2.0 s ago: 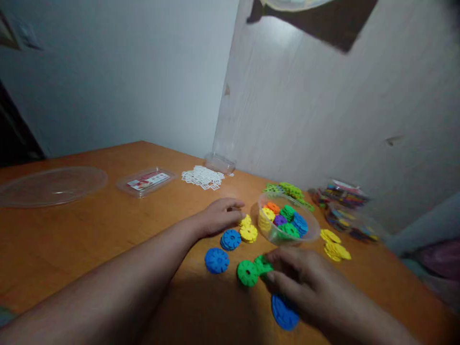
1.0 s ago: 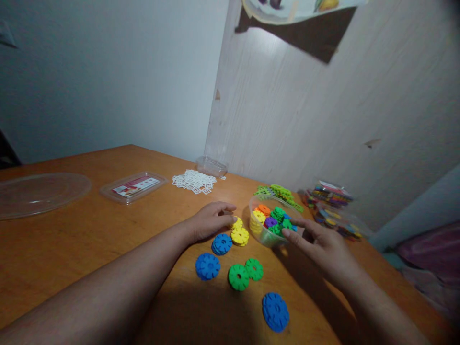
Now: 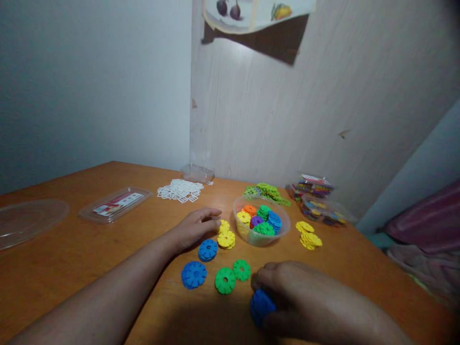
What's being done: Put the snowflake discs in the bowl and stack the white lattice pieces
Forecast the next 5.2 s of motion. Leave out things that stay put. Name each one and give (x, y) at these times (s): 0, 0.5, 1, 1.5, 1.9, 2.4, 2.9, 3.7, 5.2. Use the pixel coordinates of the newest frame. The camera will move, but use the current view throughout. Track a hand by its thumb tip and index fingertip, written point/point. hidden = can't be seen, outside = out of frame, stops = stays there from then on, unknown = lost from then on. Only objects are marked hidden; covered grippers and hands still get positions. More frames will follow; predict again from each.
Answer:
blue snowflake disc: (262, 305) (288, 207) (273, 217) (273, 221) (273, 220) (274, 213) stops
right hand: (278, 323)/(268, 308) (287, 214)/(287, 206) (278, 214)/(276, 210) (281, 215)/(274, 213) (281, 219)/(275, 214) (278, 226)/(275, 217) (279, 225)/(275, 221) (256, 239)/(253, 241) (295, 225)/(290, 219)

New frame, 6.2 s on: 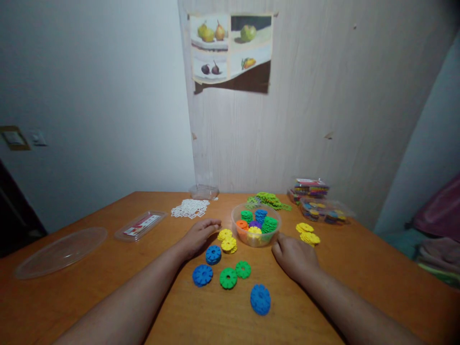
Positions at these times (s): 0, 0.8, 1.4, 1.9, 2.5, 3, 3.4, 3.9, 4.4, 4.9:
yellow snowflake disc: (225, 234) (225, 234) (225, 234) (224, 233) (223, 231) (250, 221) (256, 230) stops
yellow snowflake disc: hidden hidden hidden hidden hidden (236, 242) (236, 242) (236, 242) (233, 243) (228, 234)
left hand: (219, 227)/(221, 224) (222, 237)/(222, 227) (222, 243)/(234, 236) unknown

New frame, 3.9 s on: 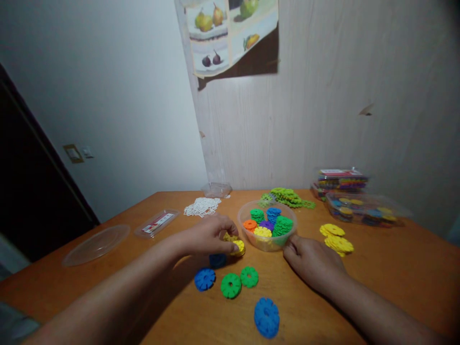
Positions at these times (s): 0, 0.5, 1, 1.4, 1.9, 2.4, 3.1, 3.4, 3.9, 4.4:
yellow snowflake disc: (238, 245) (236, 246) (230, 236) (252, 221) (263, 230) (264, 231) (264, 231) (264, 231) (264, 231) hidden
yellow snowflake disc: hidden hidden (237, 246) (237, 246) (237, 246) (237, 246) (237, 246) (238, 247) (229, 227) (262, 224)
left hand: (237, 249)/(236, 238) (235, 259)/(236, 245) (227, 245)/(231, 232) (253, 230)/(254, 218) (259, 224)/(257, 228) (259, 224)/(259, 229) (232, 245)/(234, 237) (238, 260)/(237, 247) (229, 234)/(232, 225) (265, 232)/(264, 221)

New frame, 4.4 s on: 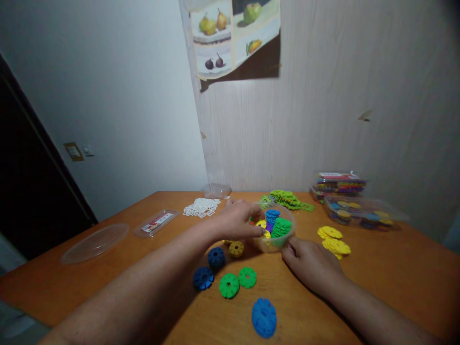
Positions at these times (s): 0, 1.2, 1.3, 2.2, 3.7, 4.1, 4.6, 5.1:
yellow snowflake disc: (236, 247) (236, 247) (236, 247) (237, 247) (260, 225) (261, 232) stops
left hand: (264, 233)/(263, 223) (258, 228)/(254, 232) (259, 227)/(255, 232) (241, 258)/(238, 245) (267, 236)/(259, 223) (253, 226)/(247, 223) (240, 263)/(236, 247) (238, 261)/(234, 244)

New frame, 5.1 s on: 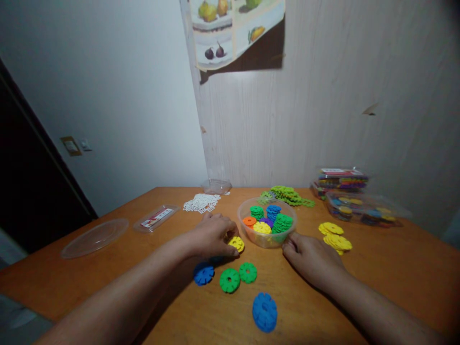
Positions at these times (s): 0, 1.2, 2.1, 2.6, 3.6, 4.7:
yellow snowflake disc: (236, 243) (237, 245) (237, 245) (226, 221) (265, 221) (265, 221)
left hand: (238, 256)/(234, 240) (238, 231)/(234, 230) (238, 260)/(235, 243) (227, 231)/(226, 220) (253, 213)/(250, 209) (232, 242)/(230, 245)

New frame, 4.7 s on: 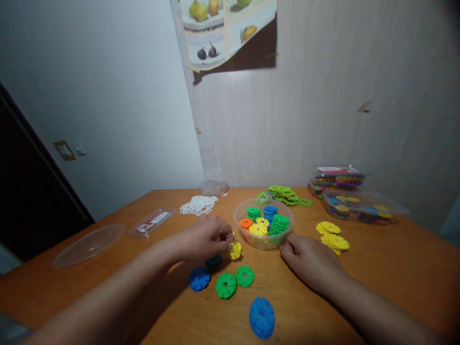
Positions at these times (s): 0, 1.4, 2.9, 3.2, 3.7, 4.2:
yellow snowflake disc: (235, 251) hidden (255, 211) (262, 220) stops
left hand: (228, 246)/(227, 248) (227, 227)/(227, 229) (257, 218)/(251, 212) (254, 214)/(254, 213) (252, 218)/(252, 221) (222, 225)/(224, 224)

